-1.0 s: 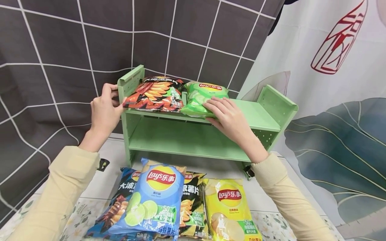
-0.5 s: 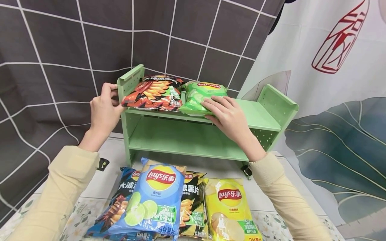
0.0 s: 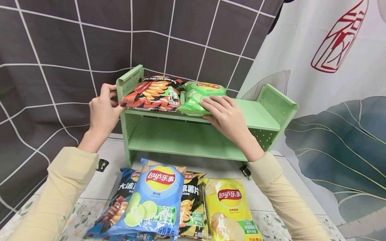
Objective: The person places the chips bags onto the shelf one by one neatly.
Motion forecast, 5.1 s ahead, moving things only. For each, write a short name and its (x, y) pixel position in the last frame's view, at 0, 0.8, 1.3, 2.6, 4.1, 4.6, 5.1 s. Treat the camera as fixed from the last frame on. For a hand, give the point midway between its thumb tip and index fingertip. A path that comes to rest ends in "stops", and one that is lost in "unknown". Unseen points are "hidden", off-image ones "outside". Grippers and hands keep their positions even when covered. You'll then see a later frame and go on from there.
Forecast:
right hand: (204, 108) (210, 113) (215, 125) (223, 177) (225, 235) stops

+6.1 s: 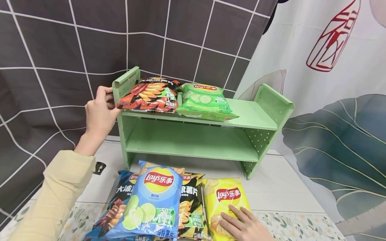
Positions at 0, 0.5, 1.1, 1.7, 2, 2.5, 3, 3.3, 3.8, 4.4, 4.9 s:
yellow Lay's chips bag: (229, 210) (230, 209) (230, 205) (232, 203) (233, 202) (237, 199) (247, 192) (252, 190) (265, 182) (276, 167) (282, 148)
right hand: (223, 236) (225, 227) (227, 230) (242, 215) (246, 213) (252, 211) (263, 207) (269, 206) (287, 202) (299, 188) (312, 173)

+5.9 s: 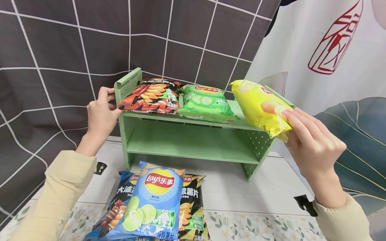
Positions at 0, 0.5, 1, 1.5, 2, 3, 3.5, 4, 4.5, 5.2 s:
yellow Lay's chips bag: (264, 107) (257, 103) (251, 103) (251, 105) (251, 106) (248, 105) (248, 105) (248, 106) stops
right hand: (294, 115) (282, 105) (272, 103) (266, 108) (262, 112) (256, 117) (255, 119) (257, 119) (254, 125) (220, 148)

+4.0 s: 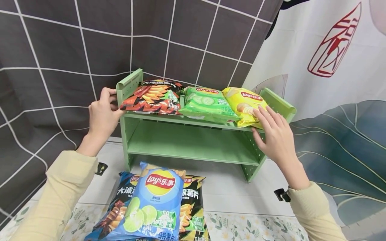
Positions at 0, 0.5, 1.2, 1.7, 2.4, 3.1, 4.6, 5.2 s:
light blue lime Lay's chips bag: (153, 203) (153, 203) (153, 203) (153, 203) (153, 203) (153, 202) (153, 192) (154, 192)
right hand: (258, 120) (255, 126) (222, 149) (186, 179) (157, 214) (151, 231) (162, 209) (165, 203)

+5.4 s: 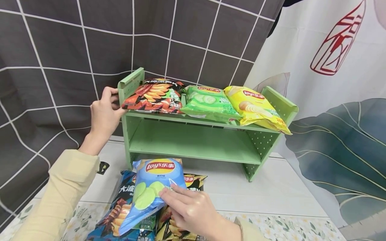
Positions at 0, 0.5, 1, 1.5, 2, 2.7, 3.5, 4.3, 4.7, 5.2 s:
light blue lime Lay's chips bag: (155, 187) (158, 175) (161, 161) (164, 148) (165, 146) (162, 144) (156, 141) (154, 137) (153, 137) (151, 135)
right hand: (167, 200) (172, 187) (176, 170) (177, 156) (177, 151) (171, 150) (166, 151) stops

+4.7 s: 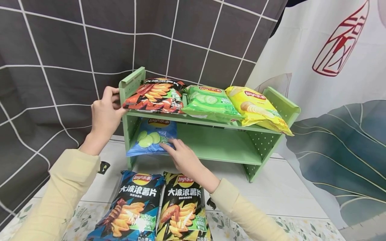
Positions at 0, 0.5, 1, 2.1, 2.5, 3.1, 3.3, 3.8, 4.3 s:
right hand: (167, 149) (167, 150) (166, 153) (176, 186) (180, 198) (185, 223) (182, 229) (180, 231) (178, 229)

